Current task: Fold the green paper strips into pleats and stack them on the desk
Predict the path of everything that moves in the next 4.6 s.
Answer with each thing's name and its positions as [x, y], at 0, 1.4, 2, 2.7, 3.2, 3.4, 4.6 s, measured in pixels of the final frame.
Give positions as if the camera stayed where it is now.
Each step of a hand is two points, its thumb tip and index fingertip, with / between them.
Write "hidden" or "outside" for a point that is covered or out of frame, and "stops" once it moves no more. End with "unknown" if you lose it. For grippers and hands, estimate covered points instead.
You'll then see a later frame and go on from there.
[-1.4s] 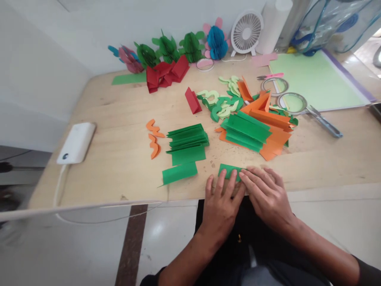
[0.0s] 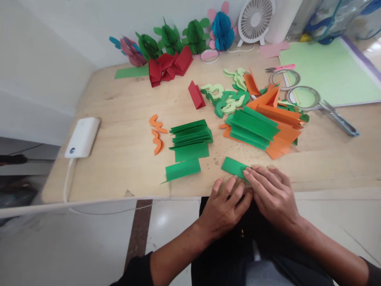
green paper strip: [238, 169] [239, 167] [243, 180] [254, 186] [259, 176] [258, 174] hidden
green paper strip: [183, 169] [183, 169] [183, 169] [183, 169] [183, 169] [183, 169] [199, 180]
left hand: [243, 205]/[251, 192] [237, 199]/[228, 169] [238, 198]/[239, 178] [240, 184]/[245, 181] [242, 177]/[245, 175] [240, 175]/[242, 173] [191, 187]/[199, 185]
right hand: [254, 187]/[243, 174] [255, 187]/[242, 178] [257, 197]/[252, 182] [280, 199]/[268, 195] [290, 181]/[274, 178] [285, 181]/[273, 175] [249, 184]/[242, 175]

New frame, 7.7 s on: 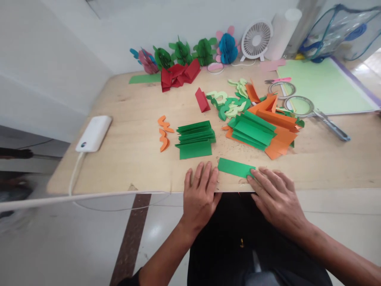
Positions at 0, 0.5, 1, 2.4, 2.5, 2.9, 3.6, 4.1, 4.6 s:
green paper strip: [195, 150] [195, 150] [195, 150] [207, 164] [208, 165] [212, 163] [214, 162] [213, 163] [216, 160]
left hand: [219, 188]/[217, 169] [219, 189]/[219, 169] [219, 189]/[223, 171] [183, 163]/[184, 167] [185, 163]/[186, 166] [187, 160]/[189, 158] [219, 172]/[221, 165] [215, 171]/[217, 172] [214, 175]/[218, 169]
right hand: [255, 193]/[248, 181] [241, 169]/[248, 170] [234, 173]/[241, 171] [233, 161]/[228, 155] [231, 159]/[226, 152] [230, 154]/[226, 150] [230, 159]/[226, 153] stops

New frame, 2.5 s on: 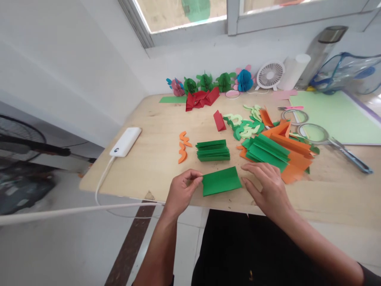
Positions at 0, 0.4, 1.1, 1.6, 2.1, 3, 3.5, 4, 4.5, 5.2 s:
green paper strip: [221, 181] [226, 179] [227, 179] [226, 180] [229, 178] stops
left hand: [202, 177]/[202, 180] [204, 174]/[206, 173] [234, 189]/[236, 183] [229, 188]/[230, 189] [228, 192]/[232, 187] [226, 190]/[229, 187] stops

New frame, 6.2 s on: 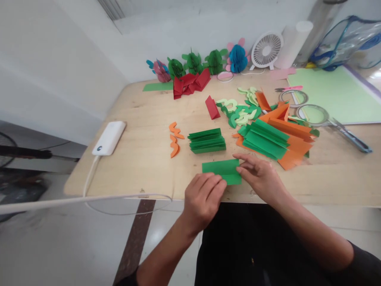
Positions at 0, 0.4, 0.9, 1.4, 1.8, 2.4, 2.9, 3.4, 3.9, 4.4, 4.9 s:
green paper strip: [222, 172] [223, 177] [227, 177] [226, 172] [224, 171] [229, 177] [252, 171] [255, 177] [253, 180] stops
green paper strip: hidden hidden hidden hidden hidden [231, 157] [203, 164] stops
left hand: [223, 187]/[229, 186] [208, 176]/[199, 159] [214, 174]/[208, 164] [214, 174]/[209, 169] [214, 175]/[208, 171] [219, 175]/[214, 165] [189, 164]/[185, 158] [243, 185]/[247, 187] [240, 193]/[248, 183] [257, 207]/[259, 190] [256, 206]/[256, 188]
right hand: [237, 167]/[231, 159] [240, 168]/[237, 158] [242, 168]/[251, 180] [246, 165]/[248, 180] [246, 163]/[246, 178] [247, 166]/[255, 179] [266, 167]/[275, 181] [278, 175]/[277, 163] [263, 179]/[263, 178] [261, 178]/[258, 171] [260, 178]/[257, 171]

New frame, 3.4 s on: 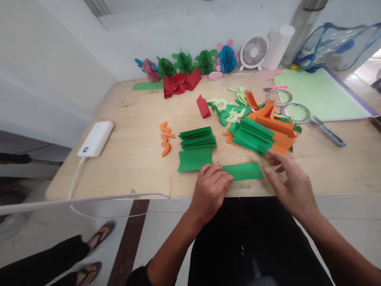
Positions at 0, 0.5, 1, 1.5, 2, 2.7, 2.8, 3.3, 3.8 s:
green paper strip: [243, 172] [242, 175] [242, 175] [242, 175] [241, 175] [242, 175] [243, 175] [243, 181] [241, 180]
left hand: [231, 180]/[235, 181] [229, 187]/[236, 178] [246, 201]/[248, 184] [245, 200]/[245, 183] [244, 199]/[241, 181] [226, 197]/[224, 180] [226, 198]/[224, 180] [213, 199]/[212, 178] [192, 163]/[194, 153]
right hand: [263, 169]/[263, 158] [251, 174]/[251, 172] [249, 173]/[247, 167] [248, 172]/[246, 166] [251, 179]/[248, 169] [267, 195]/[261, 184] [267, 191]/[261, 180] [253, 173]/[255, 176] [241, 178]/[247, 178]

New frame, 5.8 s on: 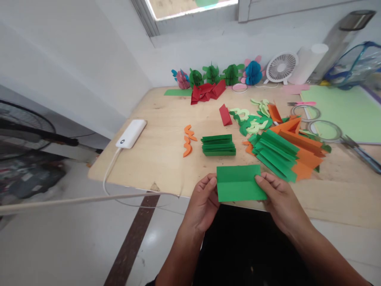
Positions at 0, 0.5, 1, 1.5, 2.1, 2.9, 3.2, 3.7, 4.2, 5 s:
green paper strip: [240, 183] [241, 183] [244, 177] [242, 173] [235, 180] [234, 183] [235, 181] [238, 179] [237, 178] [240, 183]
left hand: [220, 178]/[220, 180] [221, 177]/[218, 183] [225, 175]/[226, 180] [230, 179]/[227, 185] [240, 193]/[246, 193] [244, 199]/[249, 195] [243, 199]/[247, 189] [246, 196]/[244, 185] [246, 195]/[245, 185] [232, 191]/[238, 176]
right hand: [255, 175]/[254, 185] [255, 176]/[246, 180] [256, 168]/[255, 173] [256, 166]/[251, 169] [243, 178]/[241, 180] [248, 178]/[246, 184] [250, 178]/[248, 184] [252, 180]/[249, 183] [244, 189]/[244, 183] [246, 188]/[247, 192]

